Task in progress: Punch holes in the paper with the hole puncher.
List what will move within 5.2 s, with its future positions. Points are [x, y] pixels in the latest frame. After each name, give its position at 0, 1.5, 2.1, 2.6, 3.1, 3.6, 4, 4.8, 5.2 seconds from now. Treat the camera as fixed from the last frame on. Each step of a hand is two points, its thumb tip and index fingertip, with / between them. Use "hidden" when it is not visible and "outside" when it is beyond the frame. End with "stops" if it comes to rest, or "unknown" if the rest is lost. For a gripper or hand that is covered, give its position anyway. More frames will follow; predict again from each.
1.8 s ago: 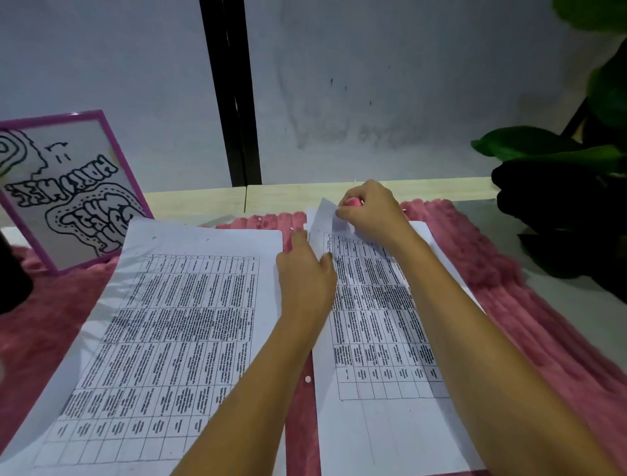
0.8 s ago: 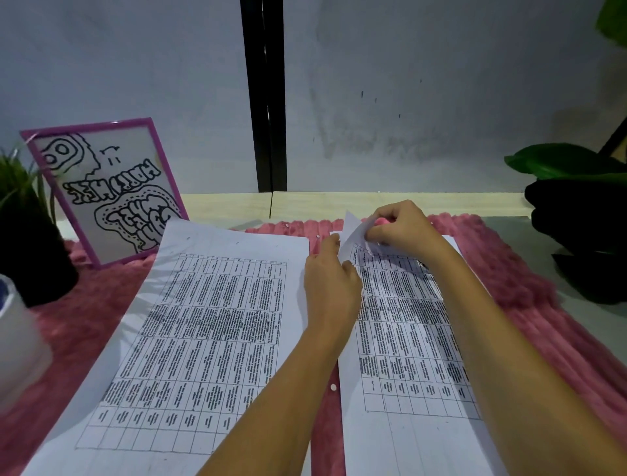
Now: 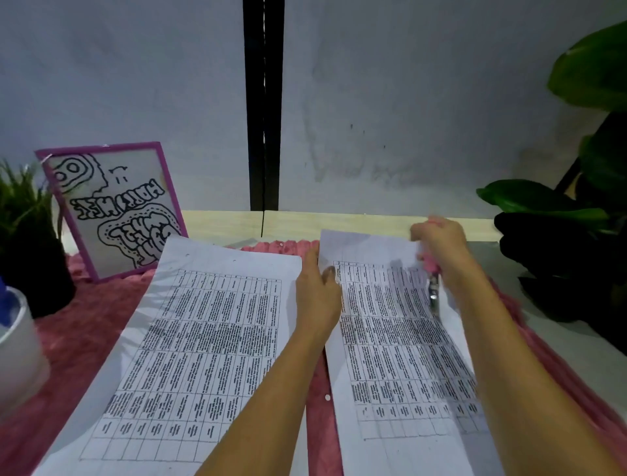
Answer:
pink-handled hole puncher: [432, 273] [370, 192] [367, 205] [367, 207] [372, 219] [375, 220] [382, 218] [406, 221] [408, 228]
printed paper sheet: [404, 348] [379, 353] [383, 350] [381, 351] [381, 350] [392, 357] [391, 363] [395, 364] [397, 363]
left hand: [328, 269]/[319, 240] [342, 259]/[340, 254] [340, 261]/[339, 245] [341, 263]/[342, 246] [339, 255]/[341, 256] [341, 255]/[340, 263] [339, 256]/[338, 261] [336, 250]/[337, 261] [363, 270]/[361, 272]
right hand: [409, 238]/[414, 223] [373, 166]/[366, 144] [368, 172]/[354, 160] [369, 174]/[357, 169] [375, 184]/[375, 188] [382, 184]/[363, 178] [380, 181]/[369, 186] [409, 184]/[404, 192] [411, 192]/[411, 202]

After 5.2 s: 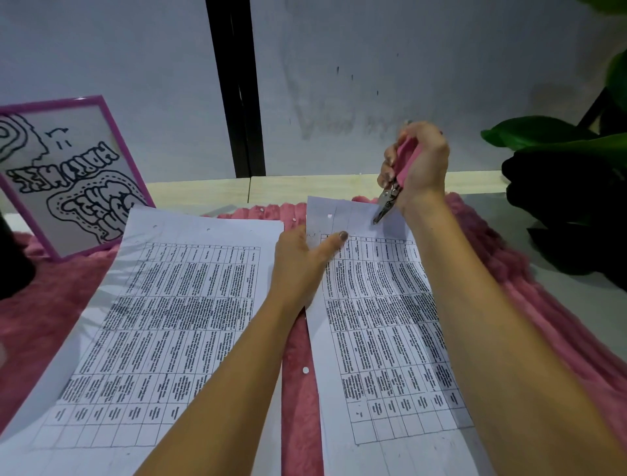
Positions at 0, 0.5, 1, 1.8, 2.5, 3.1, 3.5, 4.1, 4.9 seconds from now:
pink-handled hole puncher: [398, 179] [403, 175] [404, 169] [401, 174] [429, 172] [439, 175] [438, 178] [445, 177] [443, 167]
left hand: [347, 231]/[344, 232] [340, 230]/[320, 256] [335, 224]/[339, 232] [347, 225]/[333, 248] [343, 225]/[322, 257] [341, 228]/[344, 223] [341, 229]/[346, 228] [341, 227]/[343, 234] [339, 227]/[341, 226]
right hand: [400, 136]/[400, 147] [408, 134]/[398, 142] [415, 130]/[399, 132] [397, 141]/[395, 142] [430, 127]/[419, 137] [448, 118]/[432, 138] [445, 131]/[438, 145] [449, 133]/[424, 141] [446, 123]/[428, 128]

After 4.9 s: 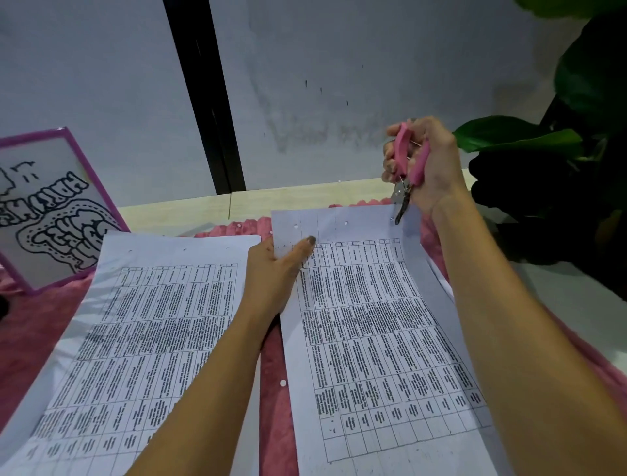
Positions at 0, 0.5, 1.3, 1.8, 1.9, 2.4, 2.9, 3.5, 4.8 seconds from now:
pink-handled hole puncher: [407, 172] [406, 169] [427, 184] [490, 192] [504, 214] [551, 223] [450, 129] [256, 270] [323, 221]
printed paper sheet: [374, 332] [373, 330] [378, 328] [367, 285] [357, 261] [371, 199] [179, 59] [140, 378] [136, 358]
left hand: [311, 237]/[314, 237] [380, 205]/[375, 194] [373, 184]/[370, 187] [302, 261]/[299, 244] [290, 234]/[284, 213] [243, 165]/[236, 136] [50, 82]/outside [18, 369]/[57, 335] [306, 275]/[304, 256]
right hand: [404, 130]/[388, 136] [405, 124]/[387, 132] [409, 223]/[414, 210] [442, 184]/[448, 188] [449, 197]/[440, 196] [511, 137]/[517, 140] [377, 49]/[387, 49] [253, 293]/[260, 264] [320, 218]/[315, 221]

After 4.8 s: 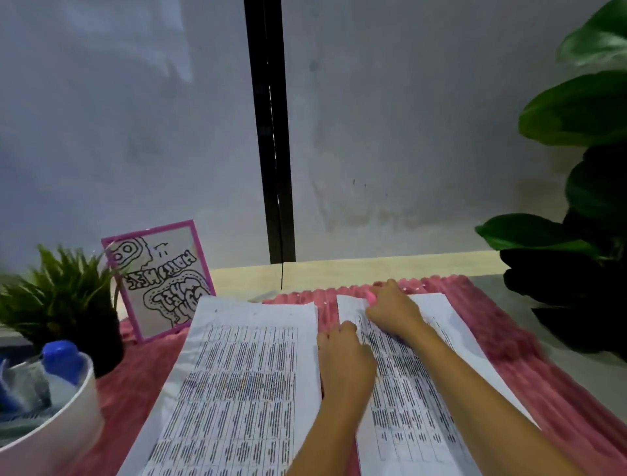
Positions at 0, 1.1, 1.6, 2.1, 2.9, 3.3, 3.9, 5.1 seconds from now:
pink-handled hole puncher: [371, 297] [388, 274] [430, 259] [439, 232] [377, 237] [373, 239] [365, 244] [368, 250]
printed paper sheet: [407, 388] [407, 391] [417, 382] [407, 374] [389, 379] stops
left hand: [359, 345]/[357, 328] [357, 324]/[353, 312] [353, 313]/[352, 302] [352, 308]/[334, 294] [356, 303]/[340, 287] [357, 306]/[337, 286] [357, 304]/[343, 289] [358, 309]/[345, 293]
right hand: [369, 295]/[364, 296] [375, 280]/[380, 289] [428, 278]/[433, 253] [429, 243]/[427, 215] [393, 195]/[375, 198] [387, 204]/[371, 201] [358, 207]/[352, 213] [363, 219]/[361, 227]

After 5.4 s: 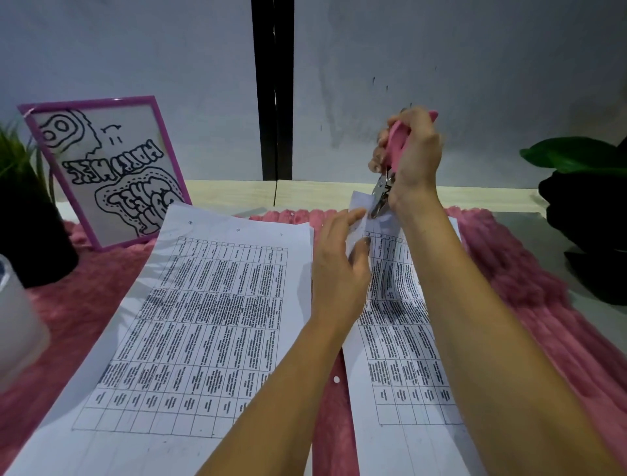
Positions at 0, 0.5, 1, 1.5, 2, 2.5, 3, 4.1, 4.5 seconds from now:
pink-handled hole puncher: [391, 162] [426, 173] [440, 166] [437, 167] [440, 170] [446, 172] [438, 172] [441, 169] [433, 174]
printed paper sheet: [400, 316] [415, 326] [418, 323] [416, 325] stops
left hand: [360, 244]/[365, 211] [360, 241]/[364, 206] [360, 241]/[365, 210] [364, 238]/[369, 216] [369, 245]/[372, 225] [373, 246]/[374, 217] [372, 248]/[376, 221] [405, 204]/[415, 165] [412, 212]/[404, 200]
right hand: [392, 121]/[384, 128] [437, 126]/[418, 135] [448, 123]/[433, 131] [446, 123]/[431, 130] [448, 128]/[439, 135] [457, 125]/[440, 124] [442, 129]/[437, 122] [451, 124]/[440, 121] [436, 134]/[423, 137]

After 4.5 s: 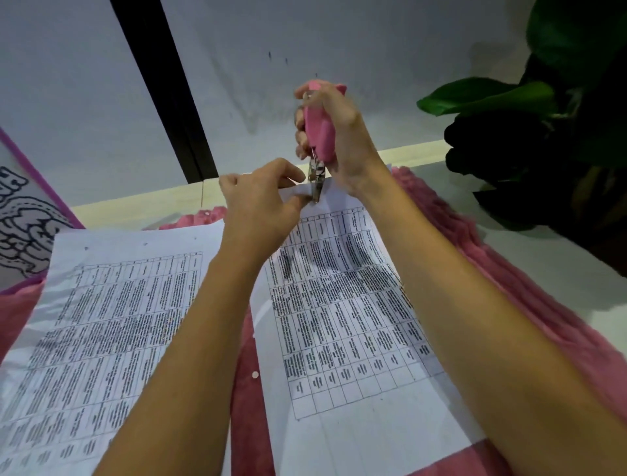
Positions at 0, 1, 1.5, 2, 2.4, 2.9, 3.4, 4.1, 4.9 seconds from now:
pink-handled hole puncher: [318, 142] [361, 127] [355, 140] [362, 135] [369, 113] [365, 119] [370, 131] [357, 134] [373, 117]
left hand: [311, 186]/[301, 175] [308, 172]/[305, 165] [278, 225]/[210, 213] [259, 229]/[262, 212] [256, 221]/[254, 203] [254, 224]/[255, 202] [255, 224]/[257, 202] [357, 173]/[338, 160] [337, 180]/[335, 171]
right hand: [305, 100]/[300, 106] [355, 77]/[342, 85] [351, 94]/[342, 101] [359, 86]/[346, 95] [367, 47]/[354, 72] [364, 57]/[350, 78] [370, 80]/[365, 92] [349, 81]/[337, 95] [359, 59]/[350, 74]

